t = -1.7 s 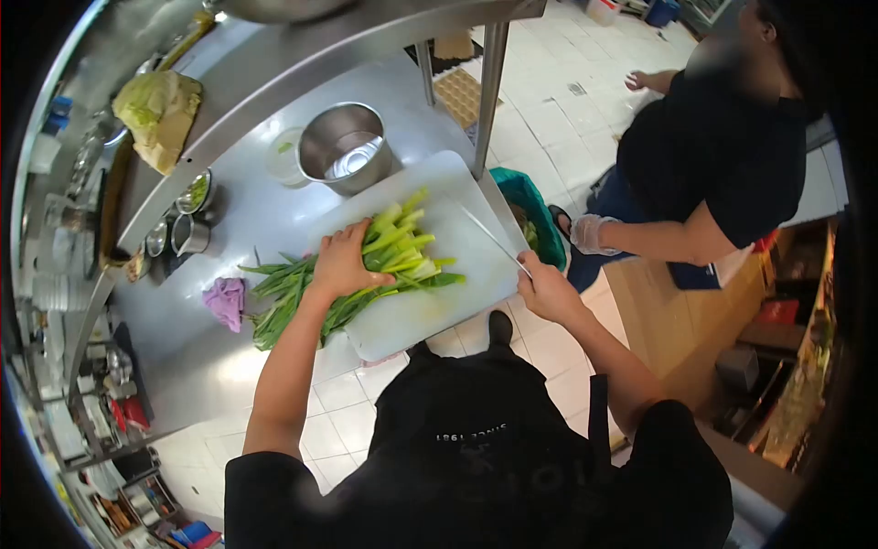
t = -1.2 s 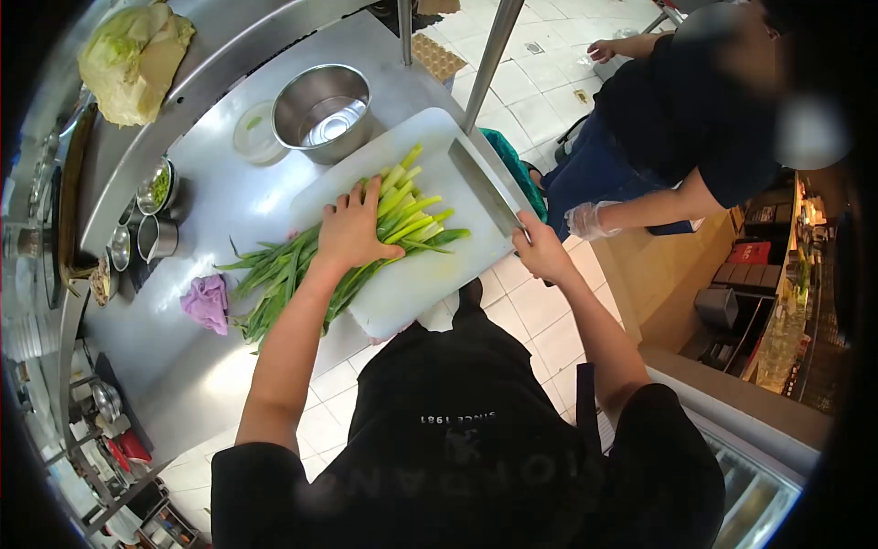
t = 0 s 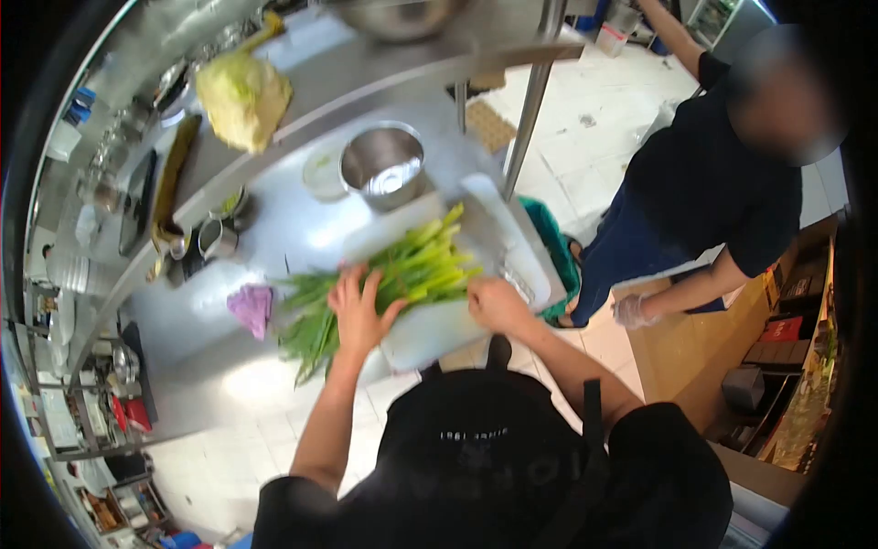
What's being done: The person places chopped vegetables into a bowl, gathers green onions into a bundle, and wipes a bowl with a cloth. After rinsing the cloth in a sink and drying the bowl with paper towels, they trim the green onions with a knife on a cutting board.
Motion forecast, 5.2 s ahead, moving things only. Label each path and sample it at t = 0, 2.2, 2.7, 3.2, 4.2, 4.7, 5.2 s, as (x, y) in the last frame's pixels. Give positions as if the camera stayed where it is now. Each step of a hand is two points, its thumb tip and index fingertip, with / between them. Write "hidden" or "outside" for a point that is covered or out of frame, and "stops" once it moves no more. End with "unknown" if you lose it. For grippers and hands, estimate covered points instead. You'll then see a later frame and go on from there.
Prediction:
steel kitchen knife: (501, 251) (501, 251) (501, 251) (501, 251) (513, 245) (467, 253) (502, 262)
bunch of green onions: (377, 284) (390, 282) (394, 280) (397, 279) (386, 280) (385, 284) (383, 290)
left hand: (400, 304)/(379, 272) (409, 284)/(390, 239) unknown
right hand: (474, 296)/(476, 295) outside/(421, 544) unknown

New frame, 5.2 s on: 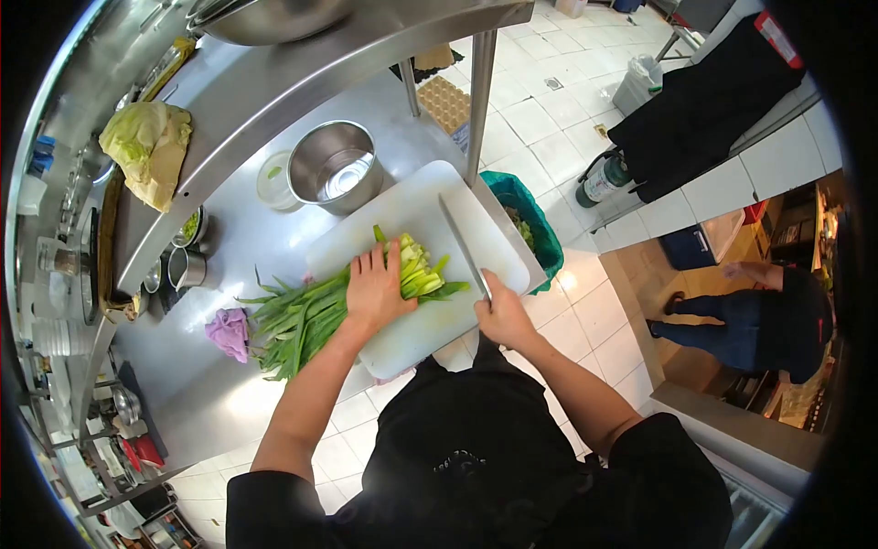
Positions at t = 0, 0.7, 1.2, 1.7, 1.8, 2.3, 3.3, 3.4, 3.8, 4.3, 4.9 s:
steel kitchen knife: (471, 257) (470, 250) (458, 252) (460, 249) (460, 256) (460, 254) (438, 245) (434, 237) (447, 256) (435, 245) (437, 252)
left hand: (411, 298)/(393, 233) (429, 302)/(396, 243) (434, 294)/(408, 248) (431, 292)/(409, 247) (430, 291)/(409, 246) (430, 293)/(410, 246) (433, 286)/(409, 244) stops
right hand: (482, 296)/(480, 264) (494, 289)/(498, 275) (482, 292)/(489, 282) (480, 283)/(486, 273) (478, 289)/(485, 279) (479, 284)/(482, 272) (466, 277)/(470, 265) (466, 274)/(468, 264) (471, 286)/(472, 274) (465, 283)/(468, 268) (462, 287)/(462, 273)

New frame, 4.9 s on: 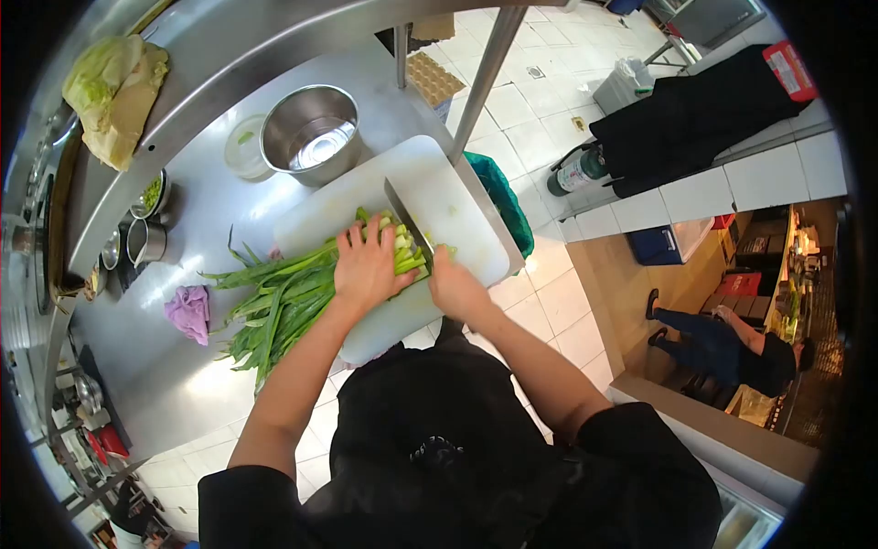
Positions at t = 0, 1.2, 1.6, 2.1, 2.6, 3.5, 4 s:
bunch of green onions: (320, 284) (319, 279) (329, 275) (337, 279) (333, 282) (345, 278) (345, 278)
left hand: (411, 267)/(386, 222) (410, 258)/(385, 218) (410, 255)/(383, 217) (412, 254)/(387, 216) (409, 254)/(385, 217) (358, 200)/(352, 188) (362, 194)/(353, 172)

